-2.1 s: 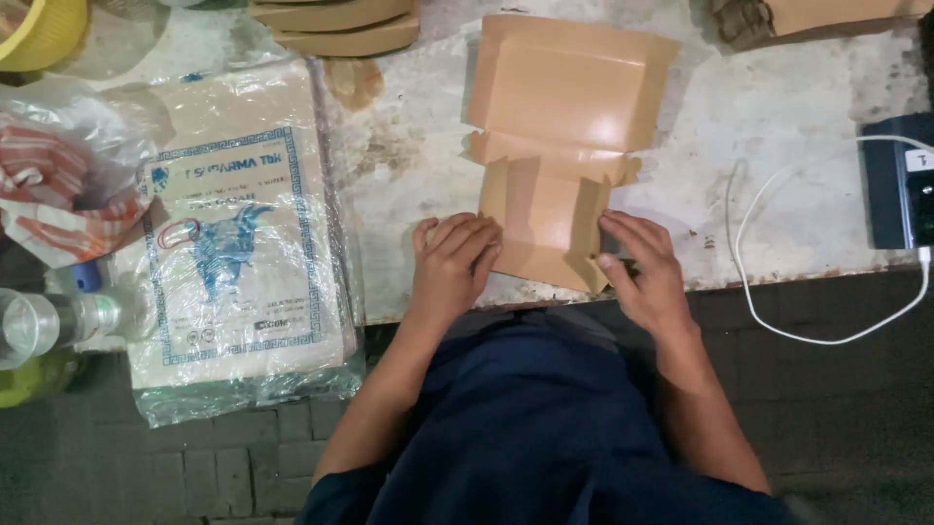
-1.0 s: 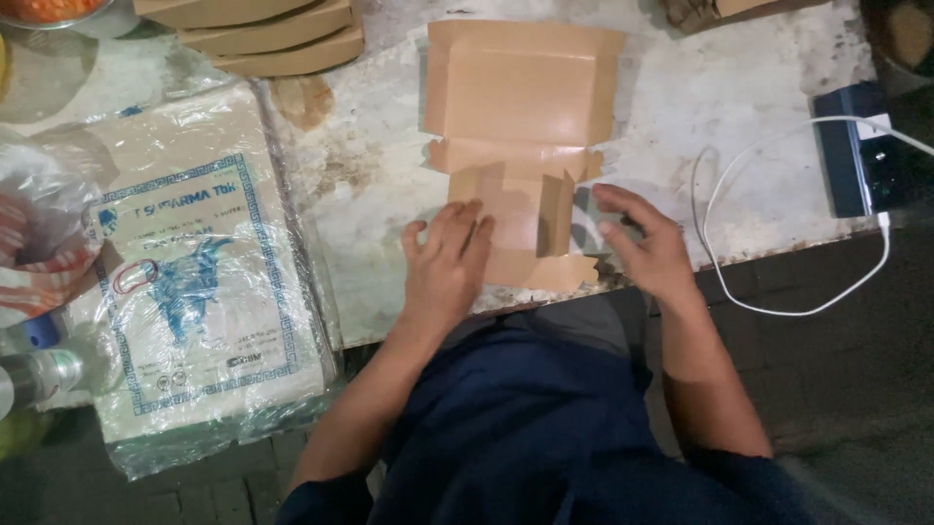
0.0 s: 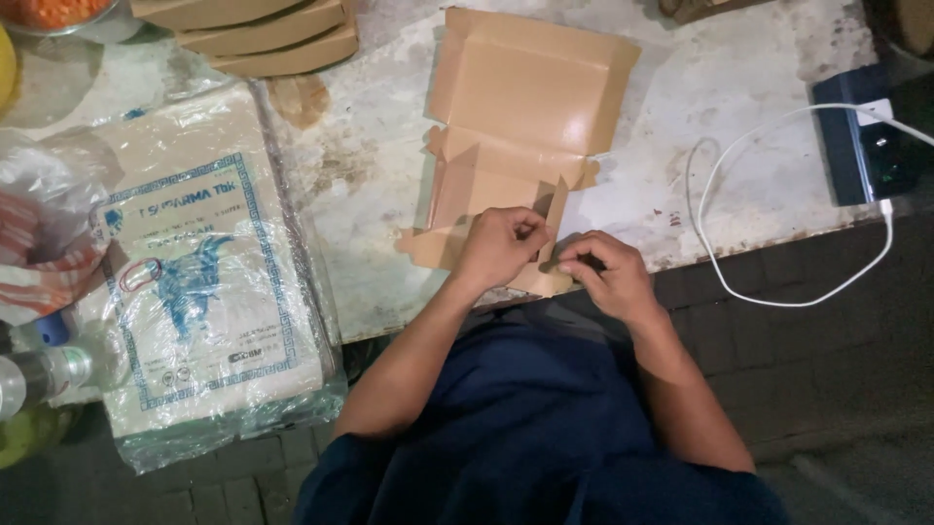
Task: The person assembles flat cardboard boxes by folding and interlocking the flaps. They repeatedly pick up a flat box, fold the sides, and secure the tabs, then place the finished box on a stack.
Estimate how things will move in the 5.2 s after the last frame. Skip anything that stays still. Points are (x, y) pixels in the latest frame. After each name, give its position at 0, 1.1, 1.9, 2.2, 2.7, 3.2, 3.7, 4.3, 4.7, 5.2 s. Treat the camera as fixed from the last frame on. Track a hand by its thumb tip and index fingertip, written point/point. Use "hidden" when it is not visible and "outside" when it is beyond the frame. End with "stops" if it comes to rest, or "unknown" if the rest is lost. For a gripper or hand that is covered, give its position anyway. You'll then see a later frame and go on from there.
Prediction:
brown cardboard food box: (514, 157) (494, 151) (491, 154) (494, 154) (508, 153) (490, 165) (476, 208) (474, 208) (508, 224) (495, 242)
left hand: (550, 229)/(549, 233) (532, 235)/(526, 245) (528, 234)/(526, 240) (531, 242)/(532, 234) (542, 226)/(542, 213) (531, 224)/(537, 217) (533, 238)/(532, 231) (551, 250)/(539, 255) (578, 279)/(578, 264) (589, 229)/(549, 204)
right hand: (559, 264)/(560, 257) (542, 242)/(558, 241) (552, 245)/(556, 235) (556, 240)/(565, 224) (559, 206)/(587, 179) (573, 205)/(574, 191) (565, 241)/(551, 227) (549, 242)/(559, 203) (583, 226)/(580, 168) (562, 231)/(585, 186)

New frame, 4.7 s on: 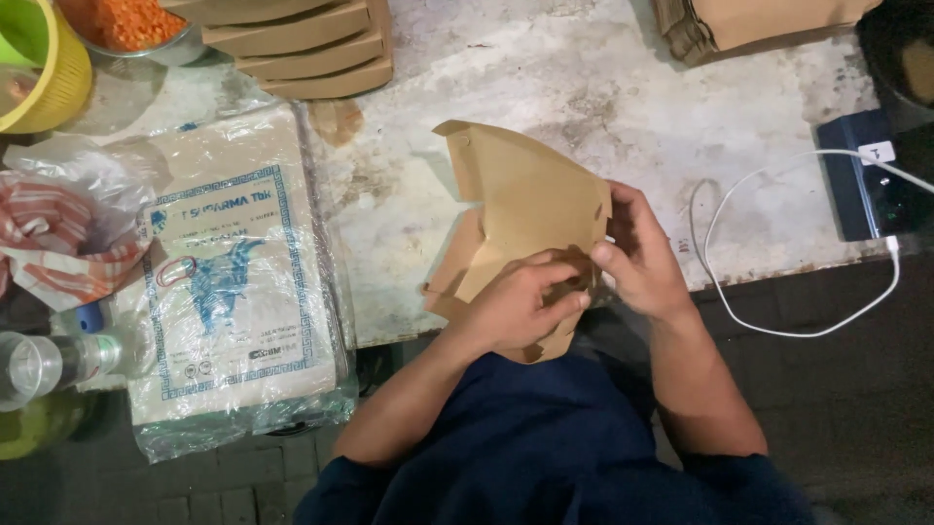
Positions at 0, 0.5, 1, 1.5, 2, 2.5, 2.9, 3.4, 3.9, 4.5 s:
brown cardboard food box: (522, 236) (510, 250) (519, 251) (484, 270) (486, 285) (499, 287) (466, 247) (530, 244) (611, 269) (663, 220)
left hand: (587, 290)/(587, 276) (598, 238)/(562, 213) (540, 231)/(544, 236) (560, 255)/(559, 257) (564, 263)/(565, 263) (554, 257)/(565, 268) (529, 245)/(536, 223) (455, 210)/(409, 168) (539, 289)/(557, 248) (552, 248)/(553, 242)
right hand: (593, 242)/(592, 189) (573, 245)/(596, 203) (595, 251)/(594, 242) (577, 252)/(587, 248) (573, 259)/(575, 249) (562, 268)/(579, 238) (585, 256)/(595, 207) (622, 215)/(628, 194) (571, 286)/(584, 254) (594, 251)/(608, 230)

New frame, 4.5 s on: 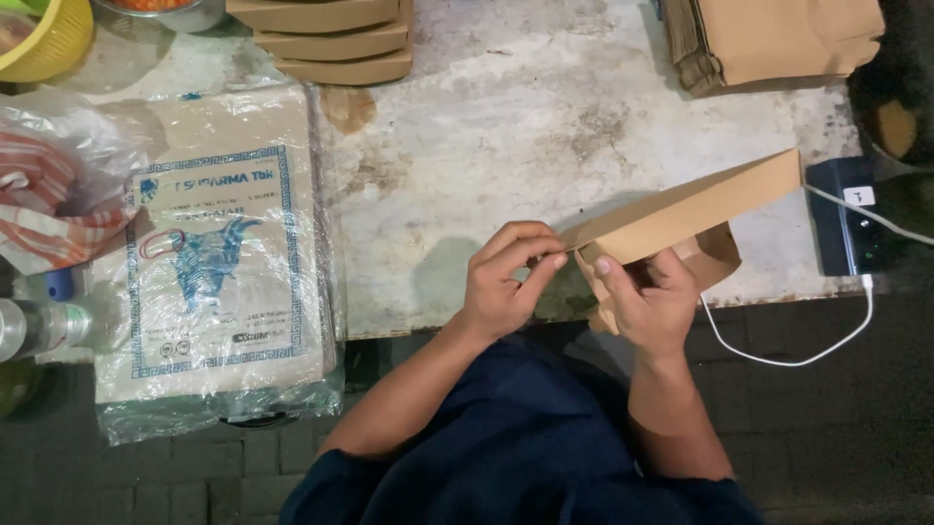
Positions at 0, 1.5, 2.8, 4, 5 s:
brown cardboard food box: (674, 236) (656, 239) (591, 175) (634, 185) (660, 204)
left hand: (567, 252)/(568, 246) (574, 246)/(562, 241) (539, 238)/(517, 212) (559, 254)/(568, 239) (568, 261)/(557, 249)
right hand: (601, 261)/(617, 242) (565, 285)/(575, 242) (559, 251)/(555, 235) (573, 257)/(593, 236) (598, 246)/(595, 238)

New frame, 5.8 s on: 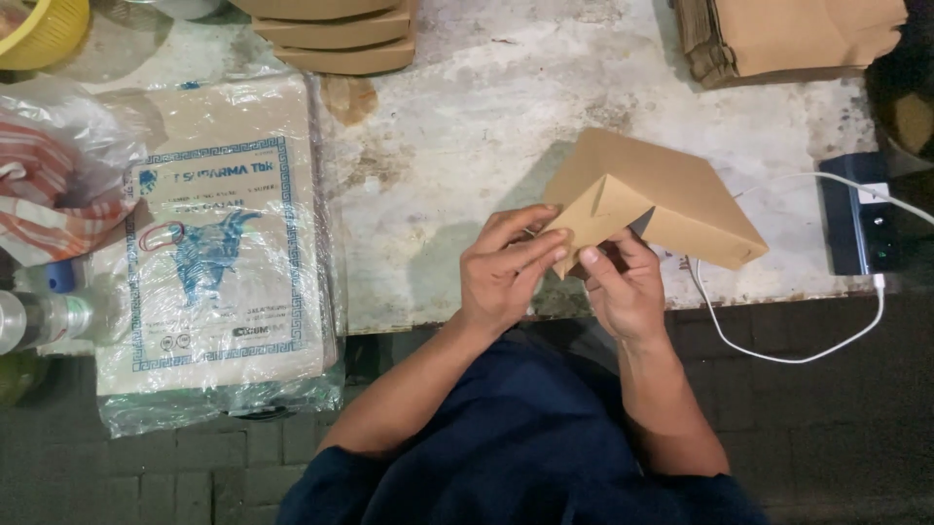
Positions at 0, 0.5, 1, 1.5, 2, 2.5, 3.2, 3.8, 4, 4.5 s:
brown cardboard food box: (645, 201) (593, 212) (548, 163) (542, 158) (539, 159) (544, 209) (521, 225) (519, 213) stops
left hand: (566, 247)/(563, 230) (492, 200)/(490, 168) (479, 202)/(449, 175) (552, 267)/(551, 245) (453, 140)/(426, 91) (472, 196)/(488, 164) (443, 216)/(466, 193) (489, 257)/(472, 206) (497, 254)/(475, 205) (499, 253)/(479, 208)
right hand: (586, 248)/(585, 233) (561, 277)/(571, 232) (572, 268)/(601, 225) (572, 267)/(596, 227) (632, 207)/(649, 174) (616, 210)/(626, 183) (554, 295)/(609, 243) (580, 258)/(597, 255) (571, 266)/(591, 258) (568, 255)/(589, 252)

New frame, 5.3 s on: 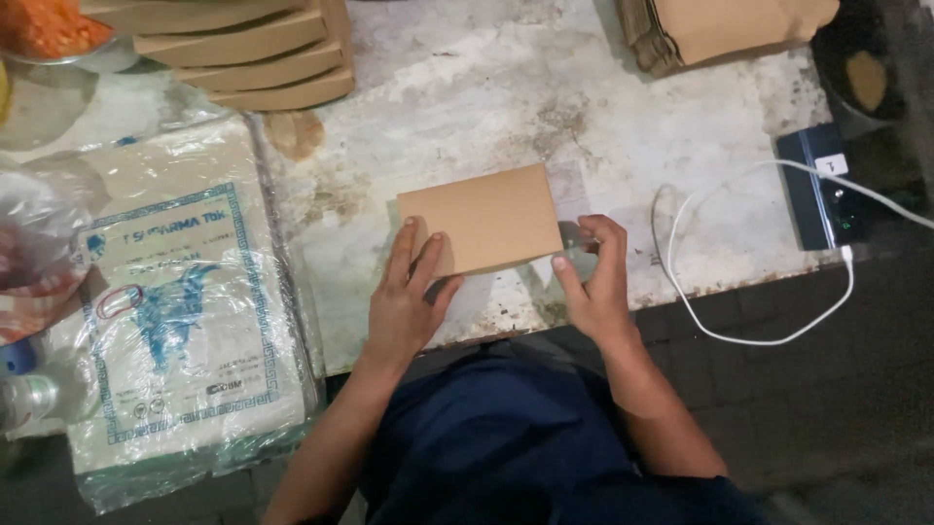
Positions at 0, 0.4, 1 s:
brown cardboard food box: (480, 222) (455, 198) outside
left hand: (460, 274)/(436, 234) (448, 252)/(444, 209) (477, 319)/(441, 267)
right hand: (558, 255)/(578, 220) (524, 213)/(533, 179) outside

